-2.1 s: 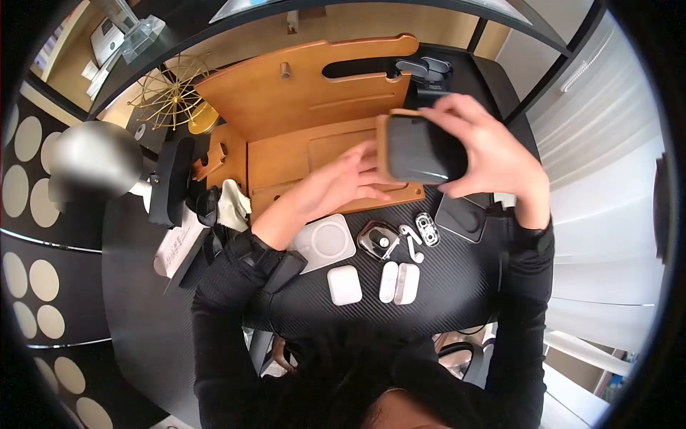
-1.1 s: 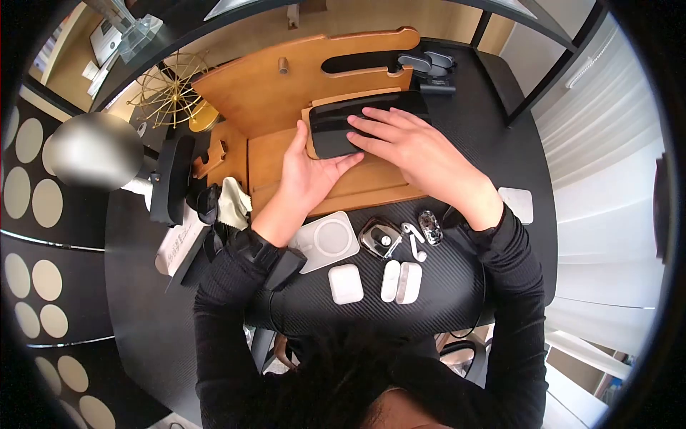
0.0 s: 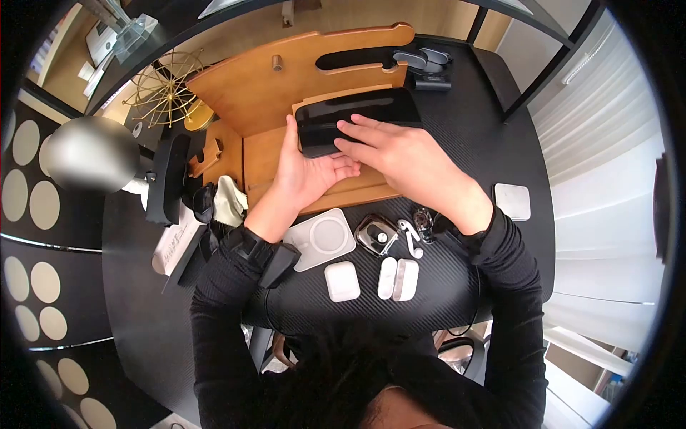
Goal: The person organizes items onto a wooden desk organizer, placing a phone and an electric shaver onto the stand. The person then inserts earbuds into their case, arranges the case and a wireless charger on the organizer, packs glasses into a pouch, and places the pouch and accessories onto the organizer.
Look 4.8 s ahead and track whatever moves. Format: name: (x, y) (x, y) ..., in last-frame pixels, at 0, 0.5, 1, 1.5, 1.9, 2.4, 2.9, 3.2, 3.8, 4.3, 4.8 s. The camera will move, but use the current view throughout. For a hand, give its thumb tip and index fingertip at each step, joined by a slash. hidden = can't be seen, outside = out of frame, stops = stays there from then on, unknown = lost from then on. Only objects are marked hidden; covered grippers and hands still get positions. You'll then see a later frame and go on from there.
silver tin lid: (512, 202) (512, 202) (504, 205) (500, 207) (455, 219) (449, 199) (407, 167) (367, 149) (365, 139) stops
tin base with dark insert: (445, 224) (445, 224) (445, 224) (445, 224) (445, 224) (447, 208) (406, 175) (367, 156) (365, 143) stops
black and chrome electric shaver: (376, 234) (376, 234) (376, 234) (376, 234) (376, 234) (376, 234) (377, 232) (377, 238) (407, 225) (419, 225) (332, 185)
chrome shaver head: (424, 224) (424, 224) (424, 224) (424, 224) (424, 224) (424, 224) (424, 224) (424, 224) (424, 224) (378, 210) (335, 198)
left hand: (282, 116)/(349, 124) (288, 113)/(356, 123) (330, 131)/(356, 144) (332, 129)/(358, 148) (332, 128)/(358, 149) (346, 138)/(382, 155) (374, 245)/(397, 217) (364, 258)/(397, 228) (408, 246)/(419, 209) (415, 240)/(421, 207) (331, 211)/(334, 174)
right hand: (370, 161)/(348, 141) (392, 138)/(367, 114) (429, 130)/(425, 95) (498, 232)/(506, 191) (458, 245)/(459, 203) (459, 226)/(454, 186) (420, 185)/(422, 169) (392, 172)/(388, 159) (403, 163)/(390, 144) (430, 179)/(417, 166) (415, 172)/(403, 154)

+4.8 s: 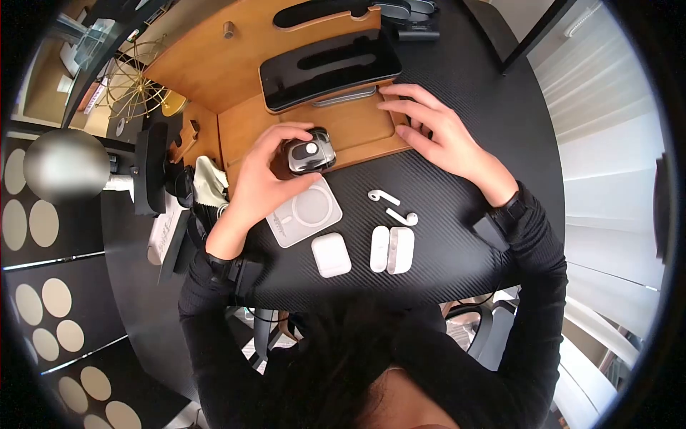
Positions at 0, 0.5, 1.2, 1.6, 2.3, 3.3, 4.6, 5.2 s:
black and chrome electric shaver: (310, 151) (364, 125) (356, 115) stops
chrome shaver head: (313, 165) (335, 151) (370, 129) stops
white earbud: (383, 196) (383, 196) (383, 196) (383, 196) (376, 195) (366, 198) (324, 174) (315, 197)
white square earbud case: (331, 254) (331, 254) (331, 254) (332, 249) (334, 238) (317, 201) (340, 196) (337, 201)
left hand: (313, 179)/(310, 139) (341, 152)/(369, 139) (301, 246)/(320, 206) (370, 280)/(376, 249) (354, 271)/(334, 231) (314, 198)/(326, 179) (323, 200)/(336, 155) (325, 210)/(339, 156)
right hand: (402, 129)/(386, 110) (384, 144)/(369, 113) (386, 153)/(383, 132) (417, 226)/(392, 210) (412, 222)/(395, 209) (378, 200)/(375, 190) (354, 189)/(355, 168) (348, 203)/(335, 184)

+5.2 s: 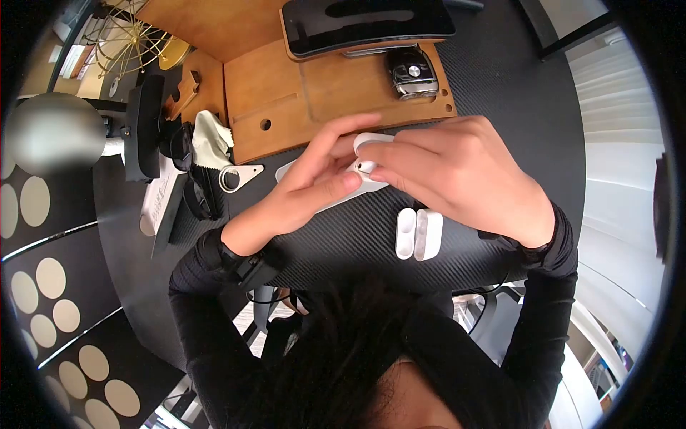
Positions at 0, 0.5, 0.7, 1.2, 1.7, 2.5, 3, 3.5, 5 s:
white square earbud case: (370, 169) (370, 173) (369, 172) (370, 168) (371, 175) (390, 128) (381, 97) (437, 170) (420, 199)
white wide earbud case: (419, 234) (419, 234) (419, 234) (419, 234) (419, 234) (419, 234) (419, 234) (419, 234) (397, 192)
white magnetic wireless charger: (332, 195) (332, 195) (332, 195) (332, 195) (332, 195) (329, 172) (292, 111) (309, 106) (307, 112)
left hand: (360, 180)/(375, 117) (358, 186)/(373, 114) (359, 187)/(376, 116) (347, 171)/(373, 117) (347, 176)/(368, 132) (319, 190)/(331, 133) (299, 143)/(294, 102) (316, 170)/(342, 111) (400, 214)/(438, 156)
right hand: (388, 174)/(376, 151) (386, 178)/(390, 167) (389, 182)/(396, 168) (389, 185)/(379, 148) (390, 187)/(356, 140) (395, 134)/(388, 115) (389, 114)/(374, 94) (449, 197)/(445, 172) (434, 230)/(431, 208)

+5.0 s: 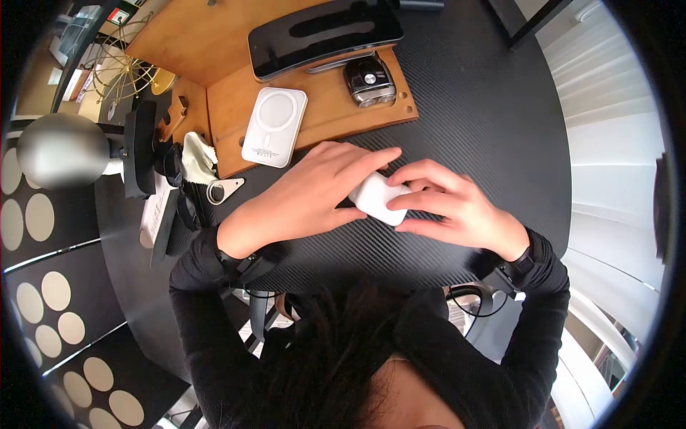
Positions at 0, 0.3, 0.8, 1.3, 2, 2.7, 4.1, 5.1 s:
white square earbud case: (383, 199) (369, 202) (211, 130) (250, 93) (279, 82) (302, 84) (296, 90) (285, 85)
white magnetic wireless charger: (274, 127) (274, 127) (270, 129) (305, 133) (319, 133) (321, 132) (326, 133) (315, 109)
left hand: (368, 215)/(398, 155) (361, 217)/(392, 160) (213, 152)/(220, 102) (247, 116)/(257, 71) (278, 108)/(251, 71) (291, 93)/(262, 72) (285, 96)/(267, 100) (270, 84)/(268, 69)
right hand: (403, 229)/(395, 206) (395, 228)/(381, 206) (312, 202)/(273, 172) (351, 186)/(318, 159) (367, 180)/(336, 159) (364, 177)/(337, 160) (366, 173)/(342, 160) (332, 147)/(325, 133)

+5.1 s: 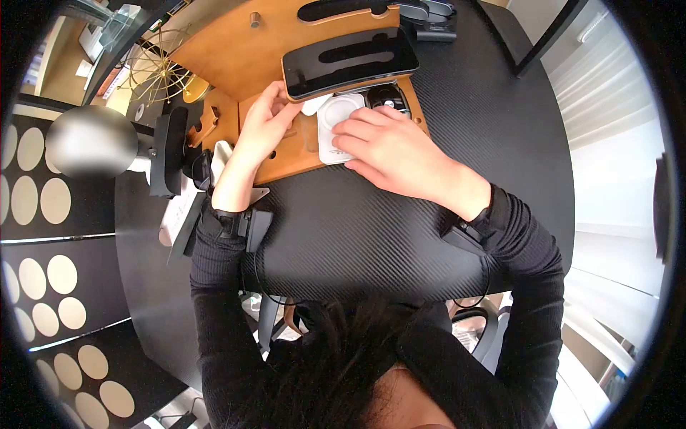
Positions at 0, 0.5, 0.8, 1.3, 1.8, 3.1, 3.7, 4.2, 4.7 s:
white magnetic wireless charger: (341, 129) (342, 128) (332, 140) (326, 142) (327, 133) (317, 123) stops
pale cleaning cloth: (222, 159) (222, 159) (222, 159) (222, 159) (222, 159) (204, 175) hidden hidden (207, 23)
black sunglasses: (199, 171) (199, 171) (199, 171) (199, 171) (199, 171) (199, 171) (194, 187) (100, 202) (155, 42)
black leather glasses pouch: (168, 151) (168, 151) (168, 151) (168, 151) (168, 151) (173, 147) (171, 155) (151, 111) (151, 114)
left hand: (300, 104)/(298, 90) (315, 115)/(298, 88) (320, 116)/(302, 88) (328, 104)/(303, 90) (329, 101)/(300, 93) (169, 164)/(153, 146) (177, 173)/(146, 140) (158, 150)/(141, 134) (167, 148)/(150, 129)
right hand: (355, 164)/(349, 151) (357, 165)/(346, 149) (363, 171)/(344, 159) (334, 176)/(326, 148) (355, 179)/(323, 172) (222, 197)/(220, 177) (196, 188)/(179, 164) (138, 229)/(95, 207) (174, 56)/outside

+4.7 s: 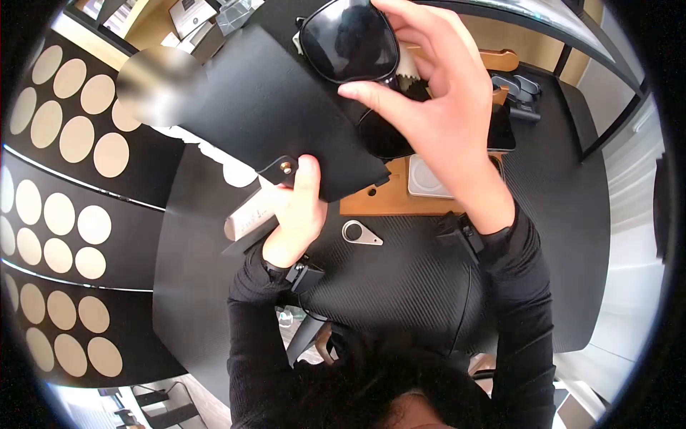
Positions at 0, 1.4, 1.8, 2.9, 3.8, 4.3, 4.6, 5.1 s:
black leather glasses pouch: (281, 116) (294, 137) (329, 148) (379, 105) (371, 108) (355, 78) stops
gray glasses box: (252, 218) (252, 218) (252, 218) (274, 206) (334, 138) (381, 137) (386, 135) (391, 134)
small notched wooden holder: (304, 142) (304, 142) (304, 142) (304, 142) (304, 142) (304, 142) (304, 149) (313, 163)
left hand: (301, 157)/(275, 129) (253, 169)/(303, 111) (359, 211)/(365, 159) (268, 239)/(275, 180) (360, 169)/(340, 118) (301, 151)/(295, 125) (303, 158)/(303, 141) (307, 172)/(304, 160)
right hand: (360, 79)/(375, 4) (393, 113)/(361, 68) (350, 171)/(340, 153) (390, 88)/(391, 81) (386, 99)/(375, 68) (376, 123)/(364, 97) (383, 122)/(365, 97) (386, 119)/(369, 101)

